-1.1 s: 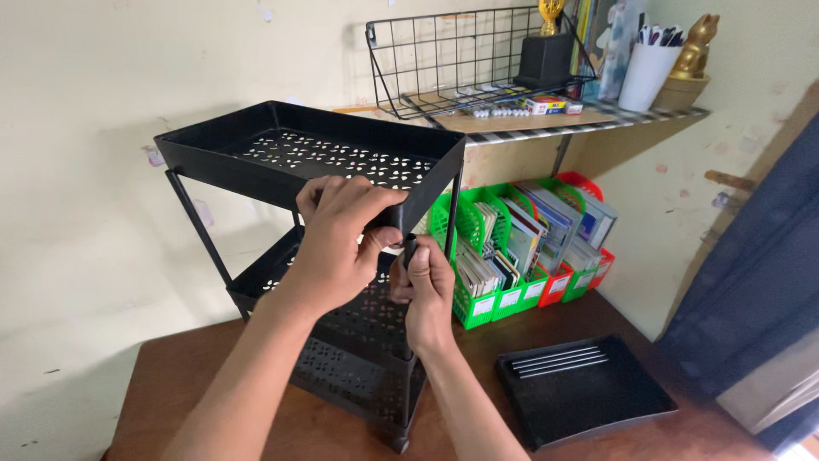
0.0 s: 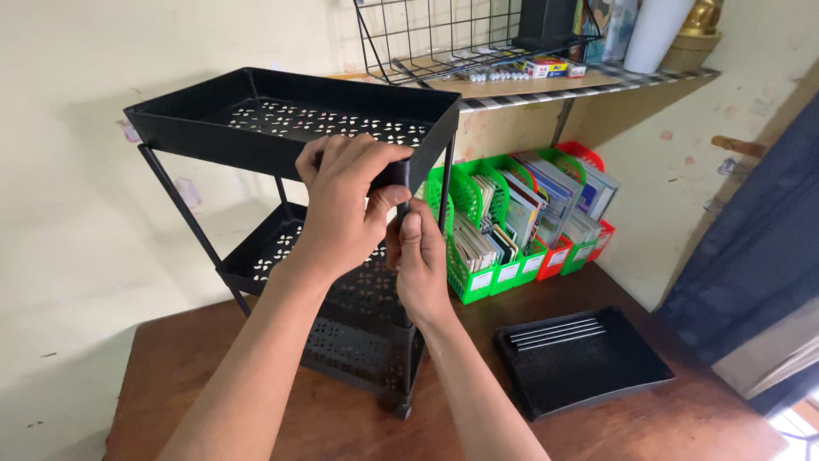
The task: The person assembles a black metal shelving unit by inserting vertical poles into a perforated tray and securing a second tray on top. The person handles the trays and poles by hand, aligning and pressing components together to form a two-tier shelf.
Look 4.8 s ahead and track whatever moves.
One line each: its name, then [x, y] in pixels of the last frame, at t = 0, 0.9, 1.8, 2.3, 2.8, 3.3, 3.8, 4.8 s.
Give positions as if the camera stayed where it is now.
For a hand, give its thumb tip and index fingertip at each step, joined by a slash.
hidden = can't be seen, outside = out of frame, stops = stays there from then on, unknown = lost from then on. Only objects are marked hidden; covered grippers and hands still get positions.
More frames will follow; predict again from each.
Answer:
left hand: [411, 192]/[410, 160] [406, 187]/[408, 157] [406, 189]/[411, 158] [416, 192]/[406, 169] [343, 197]/[327, 184] [320, 191]/[282, 181] [300, 169]/[261, 201] [350, 184]/[367, 158]
right hand: [415, 217]/[390, 208] [417, 215]/[395, 200] [420, 212]/[394, 204] [402, 229]/[393, 225] [449, 206]/[452, 201] [414, 170]/[416, 164] [415, 174]/[412, 150] [338, 233]/[334, 219]

